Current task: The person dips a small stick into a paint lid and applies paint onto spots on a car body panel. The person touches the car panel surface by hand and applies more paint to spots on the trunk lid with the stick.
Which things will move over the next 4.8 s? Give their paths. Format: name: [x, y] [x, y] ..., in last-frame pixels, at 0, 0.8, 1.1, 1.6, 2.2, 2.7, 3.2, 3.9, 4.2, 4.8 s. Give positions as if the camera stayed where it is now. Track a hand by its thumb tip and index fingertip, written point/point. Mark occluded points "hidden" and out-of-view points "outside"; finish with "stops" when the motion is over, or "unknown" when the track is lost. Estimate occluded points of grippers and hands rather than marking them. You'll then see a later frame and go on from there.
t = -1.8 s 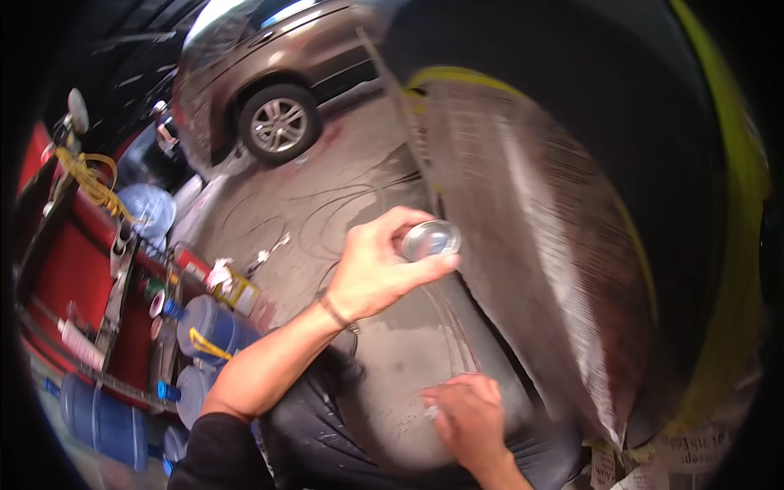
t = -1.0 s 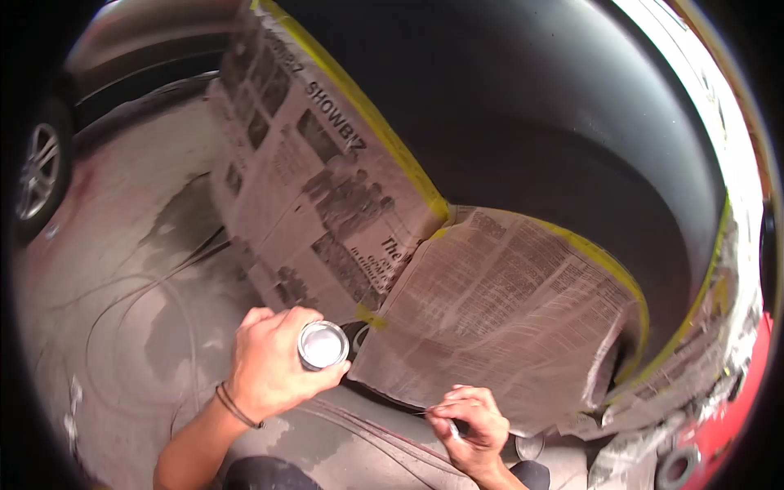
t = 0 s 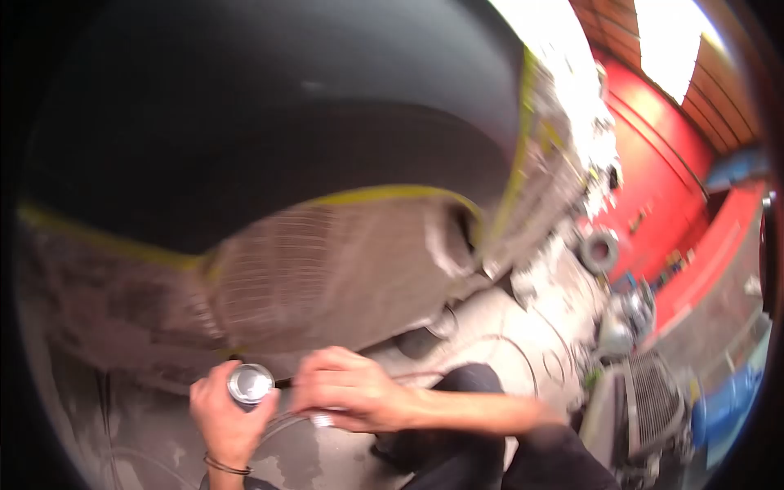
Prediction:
small round metal paint lid: [250, 383] [247, 391] [247, 393] [261, 384] [295, 382] [306, 360] [192, 405] [132, 417] [127, 423] [147, 398]
thin stick with white handle: [318, 419] [161, 459] [259, 380] [254, 346] [264, 346] [272, 345] [261, 358] [213, 315] [217, 343] [230, 401]
left hand: [274, 395]/[238, 366] [270, 402]/[242, 379] [266, 401]/[232, 382] [278, 392]/[248, 373] [303, 391]/[278, 376] [323, 367]/[292, 348] [222, 420]/[181, 388] [143, 437]/[125, 399] [140, 446]/[123, 405] [168, 424]/[140, 372]
right hand: [312, 420]/[298, 407] [155, 470]/[135, 458] [237, 363]/[219, 367] [244, 325]/[224, 329] [251, 317]/[229, 321] [263, 318]/[249, 324] [239, 328]/[233, 331] [208, 322]/[200, 314] [200, 320]/[193, 312] [220, 364]/[202, 371]

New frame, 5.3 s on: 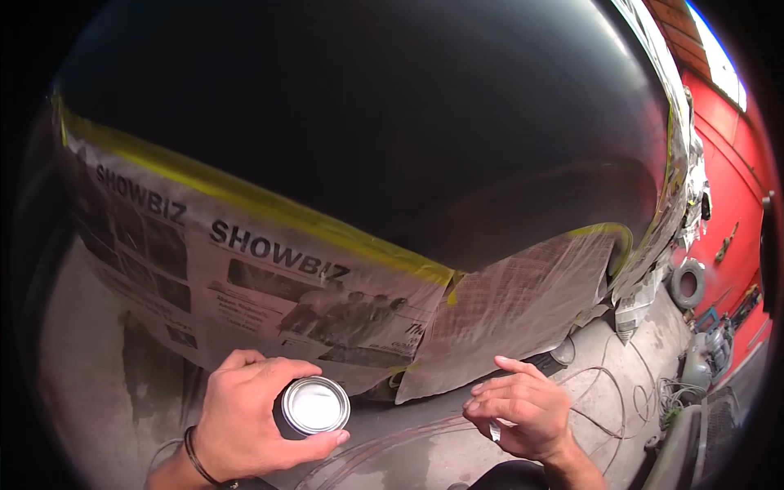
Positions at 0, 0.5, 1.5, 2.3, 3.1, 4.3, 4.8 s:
small round metal paint lid: [315, 407] [364, 375] [387, 344] [376, 354] [379, 347] [386, 353] [384, 352]
thin stick with white handle: [494, 428] [542, 362] [479, 353] [645, 150] [618, 97] [544, 92] [544, 85]
left hand: [339, 436]/[314, 379] [382, 407]/[359, 345] [389, 375]/[369, 315] [392, 383]/[362, 318] [396, 376]/[367, 316] [381, 376]/[356, 327] [385, 381]/[360, 324]
right hand: [470, 413]/[471, 410] [487, 342]/[508, 326] [447, 340]/[439, 322] [600, 114]/[620, 95] [580, 75]/[592, 60] [566, 99]/[580, 80] [563, 93]/[579, 81]

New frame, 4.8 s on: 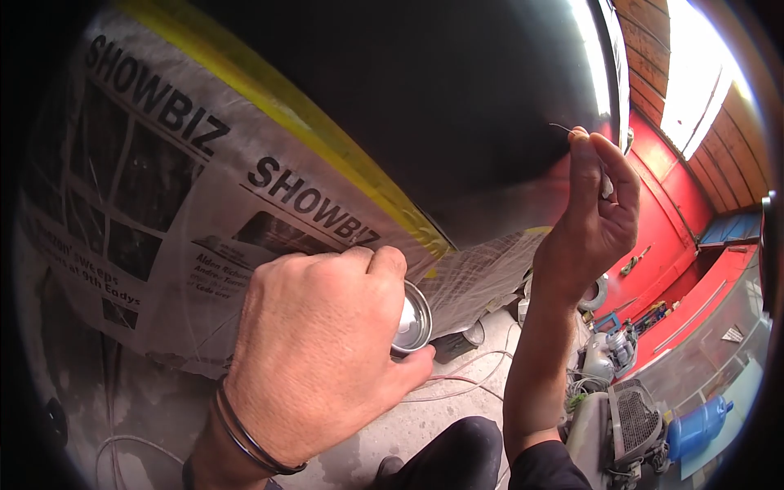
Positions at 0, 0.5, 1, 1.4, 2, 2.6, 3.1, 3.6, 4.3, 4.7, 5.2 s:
small round metal paint lid: [409, 317] [409, 318] [407, 318] [408, 318] [409, 320] [400, 356] [380, 361] [352, 361] [342, 349] [351, 342] [378, 342]
thin stick with white handle: [568, 130] [566, 128] [569, 137] [560, 129] [555, 128] [538, 404] [539, 427] [533, 428] [529, 408] [544, 374] [660, 189]
left hand: [407, 346]/[384, 291] [407, 345]/[382, 291] [405, 345]/[384, 291] [404, 348]/[380, 292] [402, 346]/[379, 293] [388, 360]/[367, 314] [366, 369]/[348, 316] [347, 376]/[326, 318] [349, 382]/[326, 312] [366, 380]/[344, 301] [394, 375]/[376, 304]
right hand: [582, 142]/[592, 137] [578, 141]/[591, 135] [585, 150]/[594, 146] [573, 139]/[584, 134] [570, 141]/[582, 134] [532, 398]/[537, 392] [532, 422]/[535, 417] [524, 423]/[527, 418] [520, 404]/[523, 397] [529, 364]/[533, 353] [633, 164]/[641, 155]

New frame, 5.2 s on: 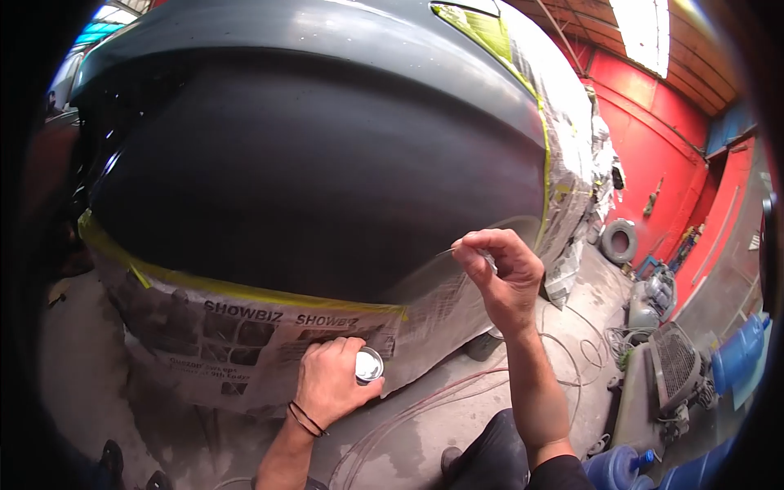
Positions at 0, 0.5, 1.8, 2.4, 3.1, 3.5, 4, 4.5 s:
small round metal paint lid: [368, 365] [363, 365] [362, 393] [440, 421] [459, 417] [471, 414] [511, 371] [543, 349]
thin stick with white handle: [486, 257] [442, 302] [456, 404] [459, 429] [476, 419] [486, 415] [521, 374] hidden
left hand: [379, 378]/[362, 349] [374, 379]/[357, 347] [371, 406]/[355, 375] [450, 436]/[441, 408] [455, 437]/[457, 399] [467, 437]/[474, 393] [507, 403]/[511, 353] [567, 349]/[563, 353]
right hand: [459, 253]/[465, 244] [414, 293]/[418, 287] [444, 401]/[445, 396] [469, 422]/[460, 421] [481, 417]/[475, 418] [489, 415]/[486, 416] [523, 374]/[519, 373] [553, 349]/[545, 344]

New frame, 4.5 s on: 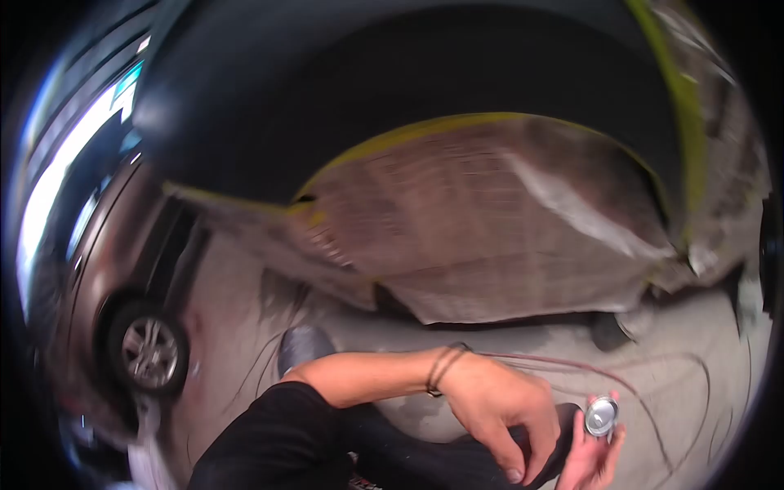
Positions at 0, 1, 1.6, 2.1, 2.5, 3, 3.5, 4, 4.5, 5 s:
small round metal paint lid: [600, 416] [555, 362] [557, 359] [555, 352] [546, 332] [520, 343] [555, 320] [585, 323] [599, 310] [587, 334]
thin stick with white handle: hidden hidden [571, 369] [570, 364] [563, 347] [573, 339] [580, 332] [604, 333] [615, 321] [604, 346]
left hand: [505, 488]/[530, 480] outside [370, 368]/[329, 380] [376, 428]/[411, 414] [363, 474]/outside [502, 285]/[542, 251] outside [654, 30]/[671, 37] [644, 17]/[654, 12] [644, 30]/[659, 15]
right hand: [612, 432]/[612, 410] [583, 375]/[577, 365] [586, 377]/[580, 374] [585, 366]/[579, 363] [578, 349]/[570, 342] [552, 350]/[539, 341] [566, 327]/[554, 312] [596, 337]/[587, 327] [609, 323]/[597, 318] [595, 347]/[588, 342]

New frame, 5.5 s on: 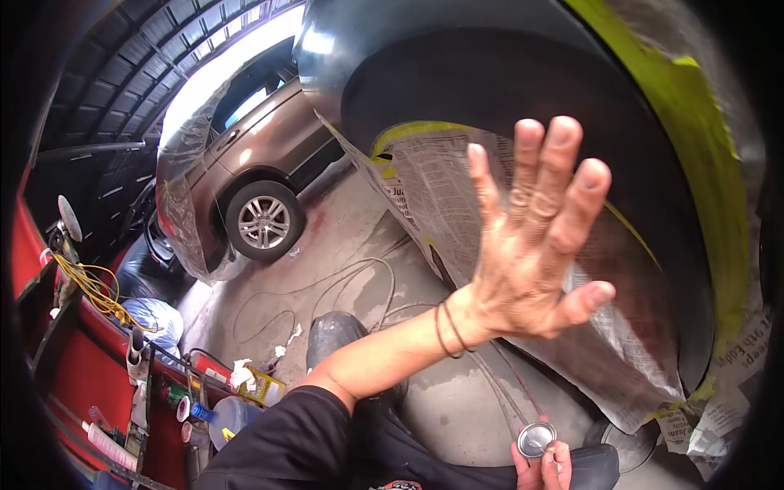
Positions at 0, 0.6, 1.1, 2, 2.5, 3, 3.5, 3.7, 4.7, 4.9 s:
small round metal paint lid: [537, 441] [520, 424] [523, 421] [506, 402] [494, 392] [484, 388] [496, 376] [468, 356] [462, 365] [462, 365]
left hand: [602, 286]/[593, 151] [538, 224]/[466, 117] [449, 165]/[383, 115] [454, 157]/[400, 119] [391, 171]/[353, 153] unknown
right hand: [542, 454]/[545, 433] [531, 444]/[528, 431] [533, 440]/[533, 429] [526, 415]/[521, 401] [514, 404]/[510, 384] [495, 397]/[499, 383] [510, 384]/[509, 373] [481, 359]/[481, 347] [473, 369]/[477, 358] [472, 368]/[476, 358]

